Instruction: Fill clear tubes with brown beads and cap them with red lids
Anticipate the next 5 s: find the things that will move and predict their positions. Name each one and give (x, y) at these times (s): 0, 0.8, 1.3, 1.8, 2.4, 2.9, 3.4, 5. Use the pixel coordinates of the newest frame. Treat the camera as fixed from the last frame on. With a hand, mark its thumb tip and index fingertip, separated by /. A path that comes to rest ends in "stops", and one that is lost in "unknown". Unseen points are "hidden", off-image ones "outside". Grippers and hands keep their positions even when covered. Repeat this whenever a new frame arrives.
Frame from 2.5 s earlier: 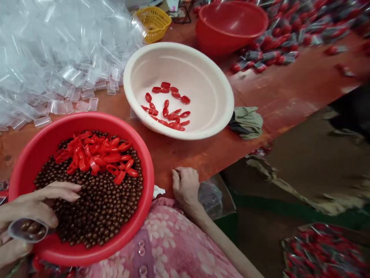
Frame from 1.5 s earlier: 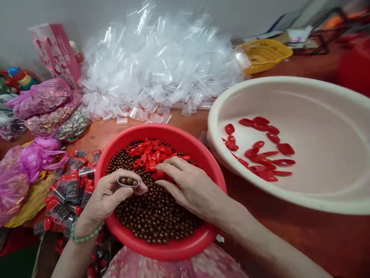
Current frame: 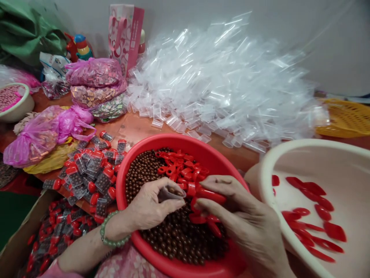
clear tube of brown beads: (170, 195) (178, 201) (174, 200) (171, 197) (170, 208) (78, 221) hidden hidden
red lid: (210, 196) (206, 190) (183, 194) (176, 187) (174, 193) (84, 210) hidden hidden
white plastic basin: (330, 212) (330, 212) (330, 212) (330, 212) (330, 212) (343, 215) (351, 216) (351, 216)
left hand: (192, 206)/(184, 200) (201, 214)/(198, 213) (198, 214)/(203, 211) (192, 204)/(180, 217) (171, 180)/(175, 218) (90, 204)/(90, 223) unknown
right hand: (198, 199)/(200, 188) (198, 196)/(201, 182) (179, 209)/(183, 188) (168, 203)/(171, 178) (164, 207)/(167, 183) (236, 172)/(229, 166) (154, 179)/(152, 161) (218, 143)/(219, 132)

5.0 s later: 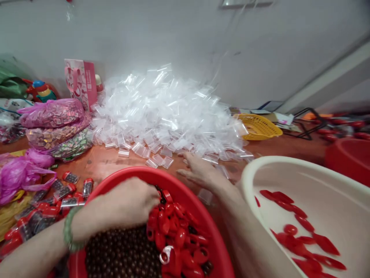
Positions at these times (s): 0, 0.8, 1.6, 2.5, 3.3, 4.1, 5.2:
bunch of empty clear tubes: hidden (141, 143) (141, 132) (139, 203) (132, 202) stops
clear tube of brown beads: hidden hidden hidden hidden (127, 253) (111, 265) (108, 275)
left hand: (150, 187)/(148, 191) (144, 152)/(134, 127) (137, 132)/(133, 111) (136, 213)/(144, 188) outside/(148, 229) (124, 273)/(116, 273) (101, 271)/outside
right hand: (177, 171)/(175, 159) (139, 161)/(147, 131) (137, 152)/(143, 112) (136, 207)/(134, 186) (136, 269)/(118, 252) (129, 268)/(130, 262) outside

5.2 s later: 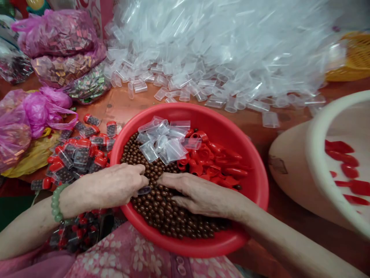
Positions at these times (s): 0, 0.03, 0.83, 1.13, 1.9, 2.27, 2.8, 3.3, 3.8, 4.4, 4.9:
clear tube of brown beads: (142, 189) (143, 189) hidden hidden (152, 182) (152, 173) (148, 164) (158, 164) (157, 163) (159, 159) (175, 165)
red lid: hidden hidden hidden hidden hidden (202, 165) (227, 159) (209, 169) (204, 172) (207, 177) (202, 178)
left hand: (136, 187)/(140, 192) (136, 186)/(139, 191) (135, 178)/(136, 181) (148, 182)/(150, 188) (161, 202)/(164, 181) (163, 186)/(161, 167) (158, 172)/(155, 158) (185, 180)/(174, 167) (186, 176)/(174, 167) (183, 169)/(173, 161) (196, 180)/(192, 163)
right hand: (174, 197)/(161, 197) (174, 198)/(159, 196) (176, 187)/(165, 182) (180, 183)/(168, 179) (180, 185)/(167, 185) (197, 169)/(195, 168) (219, 160)/(221, 155) (204, 171)/(208, 162) (203, 175)/(210, 172) (203, 182)/(212, 175) (203, 181)/(213, 176)

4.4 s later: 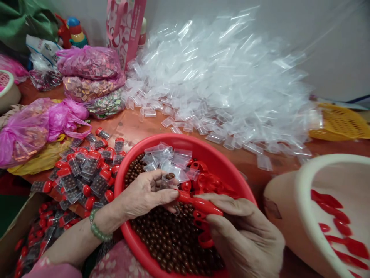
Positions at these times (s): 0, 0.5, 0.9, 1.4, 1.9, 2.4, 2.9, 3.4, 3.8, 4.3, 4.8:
clear tube of brown beads: (166, 182) (180, 190) (165, 184) (167, 194) (161, 193) (155, 189) (157, 190) (157, 189) (155, 183) (153, 186) (152, 184)
red lid: (208, 207) (203, 207) (212, 189) (192, 185) (180, 187) (185, 187) (178, 182) (169, 181) (182, 191) (176, 174) (157, 174)
left hand: (188, 195)/(178, 186) (199, 207)/(195, 192) (179, 196)/(182, 187) (178, 206)/(185, 200) (180, 205)/(180, 197) (170, 196)/(170, 191) (171, 198)/(171, 195) (171, 201)/(170, 199) (158, 185)/(170, 187) (138, 157)/(168, 185) (160, 192)/(167, 190)
right hand: (203, 211)/(212, 206) (204, 211)/(213, 207) (207, 195)/(218, 191) (193, 190)/(197, 182) (182, 193)/(179, 188) (189, 188)/(184, 183) (181, 184)/(180, 178) (169, 183)/(165, 182) (185, 197)/(180, 188) (177, 175)/(179, 168) (160, 175)/(160, 170)

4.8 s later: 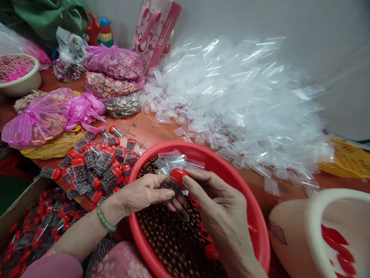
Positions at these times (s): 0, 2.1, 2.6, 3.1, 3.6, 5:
clear tube of brown beads: (171, 185) (168, 246) hidden hidden hidden hidden
red lid: (180, 176) (169, 236) hidden hidden hidden hidden
clear tube of brown beads: (183, 214) (183, 214) (183, 214) (183, 214) (176, 216) (179, 202)
left hand: (182, 194)/(185, 194) (157, 235)/(177, 217) unknown
right hand: (183, 178)/(183, 172) (190, 257)/(167, 231) (199, 198)/(176, 186) (194, 193)/(182, 190) (191, 229)/(173, 212) (196, 244)/(187, 233)

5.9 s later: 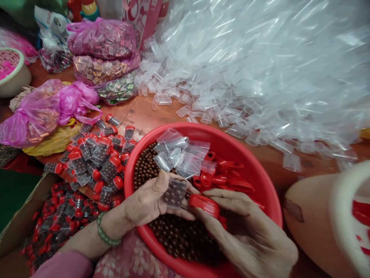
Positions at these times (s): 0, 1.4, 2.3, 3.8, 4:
clear tube of brown beads: (175, 192) (173, 195) (171, 191) (168, 197) (167, 199)
red lid: (203, 205) (191, 190) hidden (173, 182) (174, 184)
left hand: (168, 172)/(193, 189) (188, 207)/(182, 207) (186, 211)/(187, 198) (173, 183)/(179, 211) (164, 160)/(178, 207)
right hand: (200, 208)/(207, 205) (193, 196)/(186, 189) unknown

